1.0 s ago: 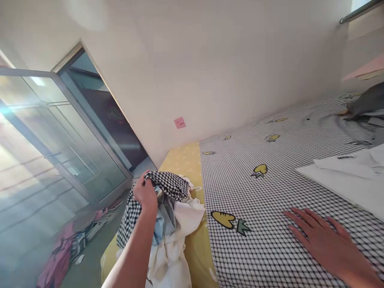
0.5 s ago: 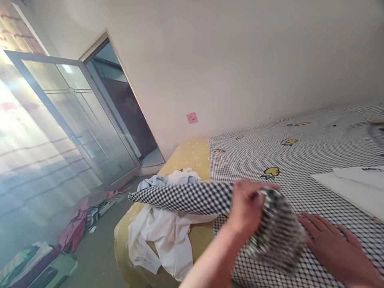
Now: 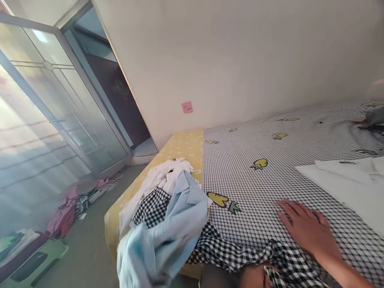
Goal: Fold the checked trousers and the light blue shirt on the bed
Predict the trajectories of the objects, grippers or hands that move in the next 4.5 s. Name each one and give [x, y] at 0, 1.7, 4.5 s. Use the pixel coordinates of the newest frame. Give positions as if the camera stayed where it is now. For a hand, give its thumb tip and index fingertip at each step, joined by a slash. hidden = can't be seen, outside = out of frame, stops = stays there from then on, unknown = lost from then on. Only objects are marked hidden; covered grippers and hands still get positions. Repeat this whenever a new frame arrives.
black and white checked trousers: [231, 254] [315, 287] [303, 260]
light blue shirt: [168, 236] [248, 257] [177, 194]
left hand: [269, 277]/[277, 272] [210, 236]/[201, 221] [163, 178]/[161, 182]
right hand: [280, 215]/[277, 201] [272, 203]/[277, 200] [287, 194]/[291, 205]

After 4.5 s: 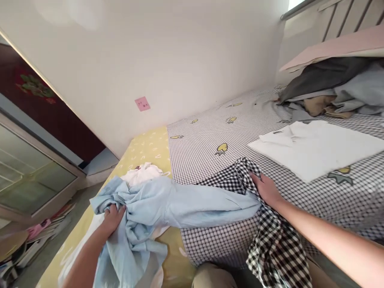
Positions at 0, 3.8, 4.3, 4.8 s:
black and white checked trousers: [270, 228] hidden hidden [229, 228]
light blue shirt: [147, 212] [104, 256] stops
right hand: [247, 173]/[252, 182] [231, 139]/[222, 147] [252, 216]/[245, 215] outside/[267, 278]

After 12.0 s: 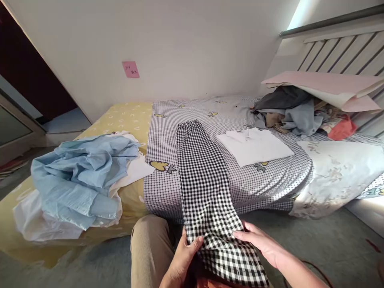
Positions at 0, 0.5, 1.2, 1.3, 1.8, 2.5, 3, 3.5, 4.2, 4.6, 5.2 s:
black and white checked trousers: [208, 196] [210, 202] [208, 203] [207, 201] [199, 163] [197, 170] [199, 165] [197, 164] [198, 158] [202, 161] [197, 160]
left hand: [199, 234]/[195, 225] [203, 257]/[204, 254] [195, 241]/[195, 250] [193, 237]/[198, 244] [175, 179]/[176, 174] [173, 205]/[172, 205] [176, 204]/[178, 204] [183, 202]/[186, 204] [196, 166]/[192, 158] stops
right hand: [236, 227]/[231, 221] [250, 259]/[237, 250] [247, 240]/[238, 249] [242, 234]/[231, 245] [238, 164]/[217, 161] [195, 166]/[194, 158] [198, 153]/[196, 151] [194, 163]/[192, 157] [193, 165]/[190, 156] [209, 171]/[210, 162] [199, 161]/[199, 151]

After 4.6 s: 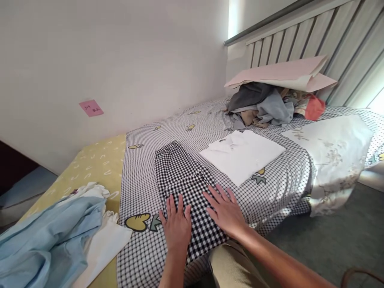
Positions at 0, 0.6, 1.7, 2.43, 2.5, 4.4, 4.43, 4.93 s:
black and white checked trousers: [192, 196] [185, 197] [189, 197] [190, 196] [190, 196] [188, 203] [191, 199] [186, 201]
left hand: [188, 207]/[179, 195] [187, 207]/[180, 196] [187, 206]/[179, 195] [188, 206]/[180, 195] [188, 206]/[180, 195] [170, 216]/[172, 227] [170, 215]/[172, 225] [169, 211]/[170, 228]
right hand: [206, 208]/[202, 192] [189, 197]/[186, 183] [216, 214]/[207, 199] [229, 235]/[215, 220] [218, 241]/[204, 227] [175, 155]/[173, 154] [175, 155]/[172, 152] [195, 166]/[197, 158]

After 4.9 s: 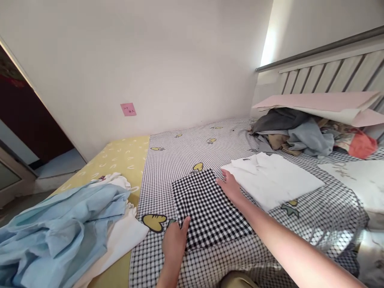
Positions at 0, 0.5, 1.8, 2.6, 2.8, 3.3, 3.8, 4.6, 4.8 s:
right hand: [217, 177]/[219, 170] [211, 167]/[211, 166] [201, 193]/[201, 183] [203, 193]/[201, 183] [201, 192]/[200, 183] [199, 196]/[198, 184] [229, 210]/[225, 197] [226, 206]/[222, 191] [203, 203]/[200, 188]

